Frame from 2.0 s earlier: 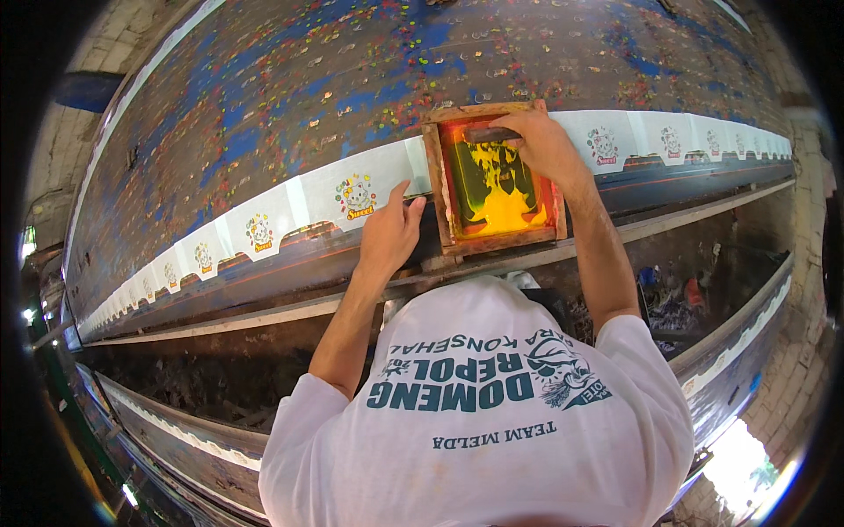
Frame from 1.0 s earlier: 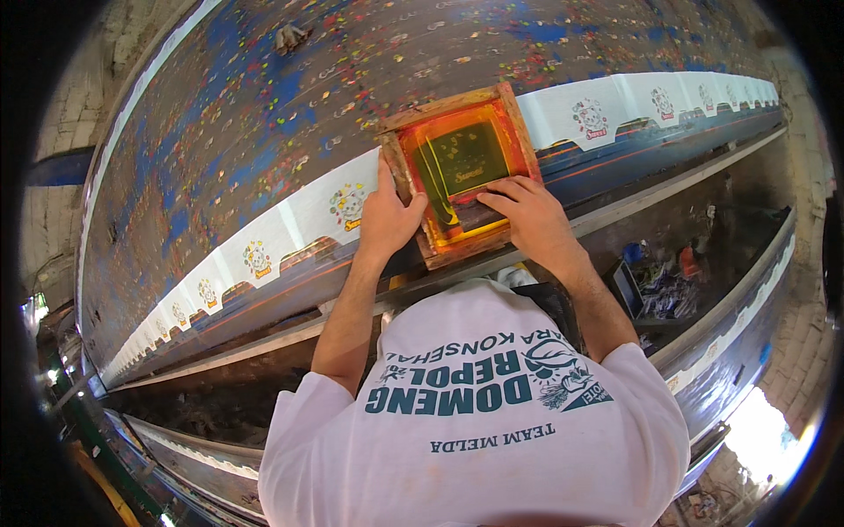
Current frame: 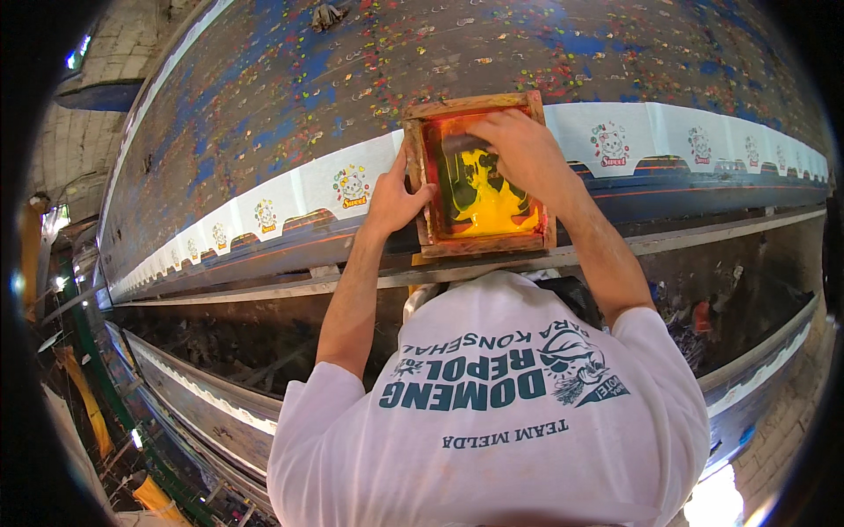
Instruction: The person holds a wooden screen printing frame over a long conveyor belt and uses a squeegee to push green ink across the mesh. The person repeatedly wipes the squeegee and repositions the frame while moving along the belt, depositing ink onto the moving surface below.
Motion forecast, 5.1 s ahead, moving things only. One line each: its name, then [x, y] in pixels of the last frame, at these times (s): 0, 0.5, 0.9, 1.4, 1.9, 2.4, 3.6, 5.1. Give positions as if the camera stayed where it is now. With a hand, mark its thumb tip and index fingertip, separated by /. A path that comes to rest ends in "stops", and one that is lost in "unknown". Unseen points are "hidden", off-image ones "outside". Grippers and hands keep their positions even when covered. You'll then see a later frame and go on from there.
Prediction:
wooden screen printing frame: [480, 175] [480, 173] [486, 174] [496, 173] [497, 170] [589, 160] [594, 159] [678, 157]
small dark squeegee: [471, 141] [480, 213] [477, 132] [495, 206] [500, 205] [610, 190] [608, 176] [693, 186]
left hand: [433, 186]/[406, 135] [433, 181]/[406, 149] [436, 183]/[416, 163] [451, 186]/[417, 150] [453, 195]/[417, 142] [551, 180]/[520, 122] [559, 178]/[520, 124] [645, 167]/[616, 110]
right hand: [496, 153]/[473, 134] [510, 221]/[479, 199] [509, 149]/[481, 128] [527, 227]/[497, 198] [536, 224]/[509, 194] [630, 208]/[615, 181] [626, 191]/[609, 166] [702, 205]/[695, 179]

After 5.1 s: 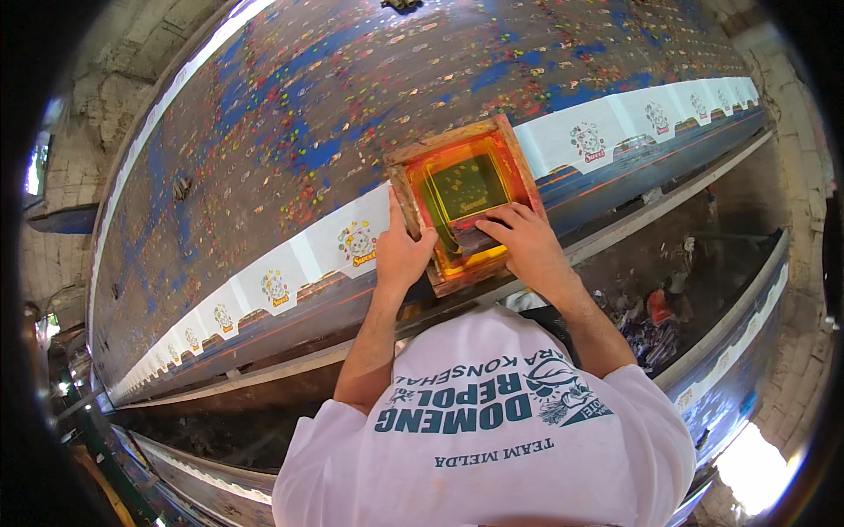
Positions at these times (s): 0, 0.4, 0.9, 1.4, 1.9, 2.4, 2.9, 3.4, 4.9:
wooden screen printing frame: [468, 202] [467, 199] [473, 197] [481, 196] [485, 199] [481, 197] [577, 152] [562, 156] [579, 153]
small dark squeegee: [481, 232] [483, 230] [482, 212] [488, 219] [475, 171] [489, 225] [590, 179] [591, 183] [594, 176]
left hand: [428, 231]/[383, 188] [433, 229]/[392, 186] [437, 228]/[394, 187] [443, 223]/[400, 182] [448, 224]/[402, 184] [445, 222]/[396, 180] [543, 178]/[494, 135] [540, 180]/[495, 138] [554, 175]/[503, 134]
right hand: [505, 245]/[479, 224] [514, 241]/[487, 221] [505, 216]/[484, 202] [513, 221]/[486, 206] [504, 180]/[477, 164] [522, 232]/[494, 213] [613, 191]/[593, 169] [611, 195]/[594, 175] [617, 184]/[595, 165]

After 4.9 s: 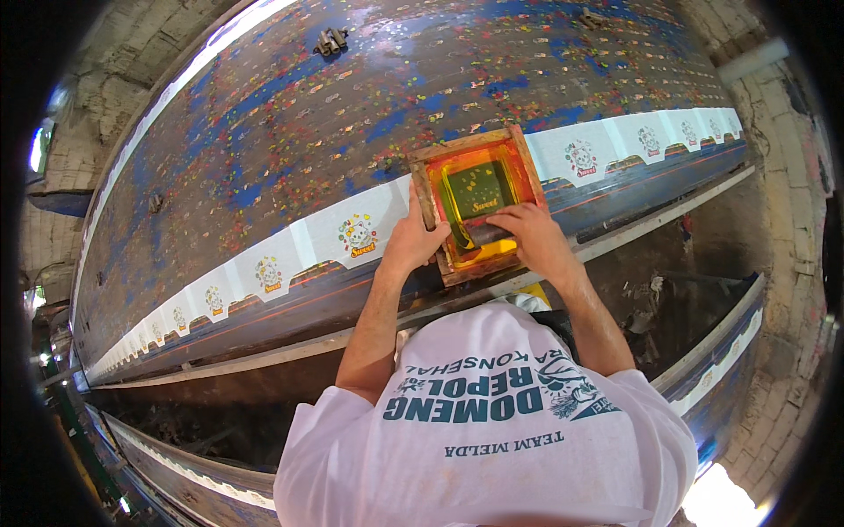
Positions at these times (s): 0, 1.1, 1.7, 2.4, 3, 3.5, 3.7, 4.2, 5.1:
wooden screen printing frame: [480, 203] [560, 173] [557, 174] [571, 175] [565, 172] [635, 151] [636, 152] [623, 154] [635, 155]
small dark squeegee: [491, 228] [582, 200] [562, 146] [564, 141] [584, 195] [646, 173] [648, 174] [646, 176] [639, 139]
left hand: [446, 226]/[405, 184] [534, 191]/[500, 145] [533, 194]/[496, 149] [542, 194]/[501, 148] [539, 193]/[499, 149] [609, 168]/[574, 125] [615, 169]/[582, 126] [609, 168]/[578, 126] [618, 167]/[583, 127]
right hand: [519, 236]/[491, 217] [597, 212]/[586, 193] [581, 156]/[562, 140] [583, 151]/[566, 135] [605, 208]/[586, 187] [658, 184]/[649, 166] [659, 185]/[650, 167] [658, 182]/[647, 167] [649, 149]/[639, 135]

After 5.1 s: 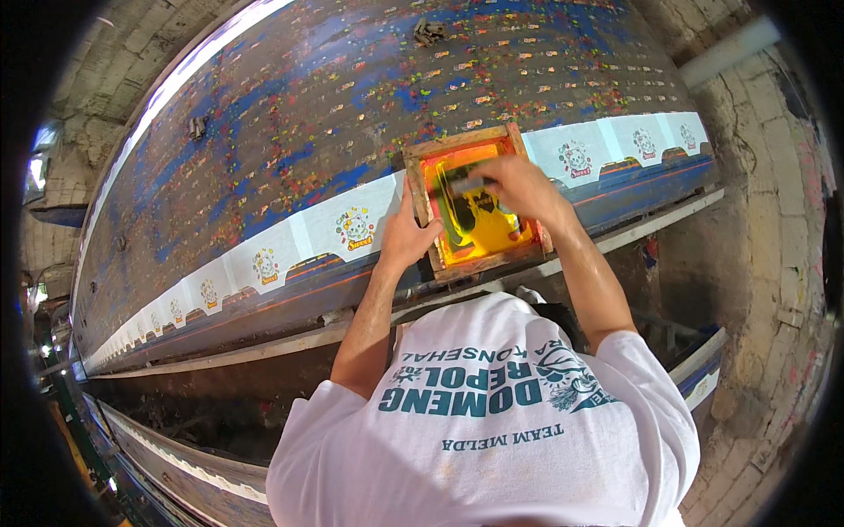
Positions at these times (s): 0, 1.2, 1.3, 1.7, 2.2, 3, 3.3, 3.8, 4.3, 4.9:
wooden screen printing frame: [476, 200] [538, 177] [555, 172] [552, 176] [554, 176] [564, 176] [567, 176] [615, 154] [623, 157] [622, 157]
small dark squeegee: [475, 182] [546, 207] [565, 201] [575, 200] [556, 152] [570, 165] [578, 196] [627, 177] [641, 180] [639, 169]
left hand: [438, 222]/[401, 176] [500, 202]/[459, 154] [517, 198]/[478, 151] [522, 193]/[488, 146] [527, 195]/[491, 150] [536, 194]/[496, 147] [537, 195]/[496, 149] [583, 172]/[552, 122] [602, 170]/[579, 125] [603, 173]/[577, 128]
right hand: [492, 192]/[476, 176] [569, 218]/[549, 195] [583, 216]/[567, 192] [589, 216]/[578, 194] [575, 161]/[558, 145] [589, 173]/[570, 155] [602, 208]/[581, 187] [641, 194]/[630, 169] [653, 193]/[641, 173] [651, 175]/[638, 160]

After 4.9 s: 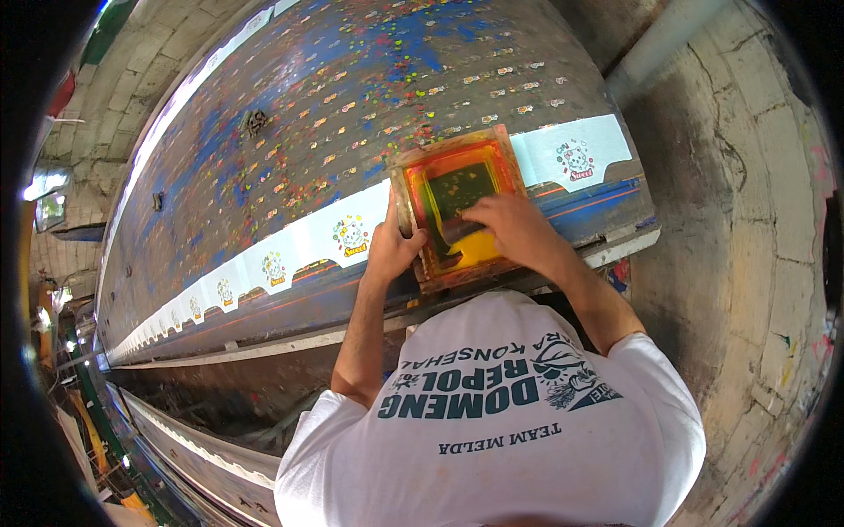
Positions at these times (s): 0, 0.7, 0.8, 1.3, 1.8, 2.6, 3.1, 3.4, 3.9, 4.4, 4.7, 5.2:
wooden screen printing frame: [462, 206] [467, 204] [471, 204] [472, 208] [488, 196] [557, 174] [560, 171] [559, 173] [563, 176] [564, 176] [568, 175] [572, 174]
small dark squeegee: [467, 225] [472, 226] [464, 196] [477, 236] [497, 227] [579, 202] [579, 191] [577, 182] [544, 138] [581, 201] [580, 167] [570, 135]
left hand: [422, 232]/[389, 184] [426, 230]/[393, 186] [427, 229]/[395, 185] [434, 231]/[397, 186] [449, 222]/[410, 174] [527, 195]/[486, 152] [528, 190]/[490, 145] [528, 193]/[485, 150] [528, 187]/[489, 150] [531, 174]/[492, 151] stops
right hand: [490, 230]/[467, 213] [492, 229]/[471, 214] [482, 202]/[462, 186] [507, 250]/[477, 224] [522, 234]/[500, 213] [596, 213]/[578, 191] [598, 201]/[576, 181] [599, 190]/[578, 171] [561, 148]/[542, 129] [602, 196]/[573, 194] [606, 175]/[582, 158] [591, 141]/[570, 124]

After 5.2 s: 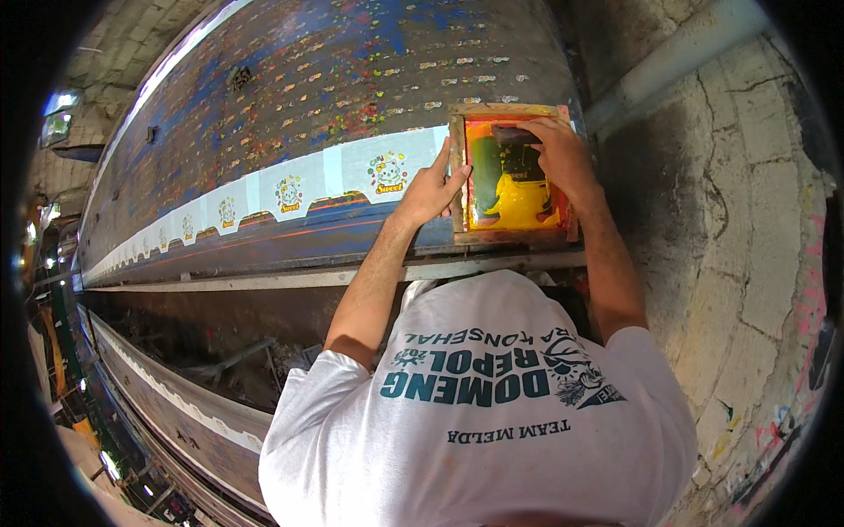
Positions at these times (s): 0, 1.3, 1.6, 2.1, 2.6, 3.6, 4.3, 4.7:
wooden screen printing frame: [514, 174] [518, 181] [513, 176] [600, 175] [618, 140] [534, 125] [503, 165] [496, 82]
small dark squeegee: [520, 134] [515, 164] [518, 210] [622, 201] [645, 170] [583, 126] [549, 158] [536, 72]
left hand: [469, 169]/[445, 139] [478, 179]/[450, 143] [470, 189]/[439, 142] [561, 202]/[512, 154] [586, 174]/[534, 130] [547, 185]/[479, 197] [524, 223]/[457, 241] [521, 127]/[457, 157]
right hand: [542, 144]/[522, 123] [535, 174]/[520, 153] [541, 225]/[520, 201] [633, 213]/[633, 190] [658, 183]/[653, 155] [592, 119]/[575, 106] [562, 145]/[540, 140] [545, 62]/[525, 57]

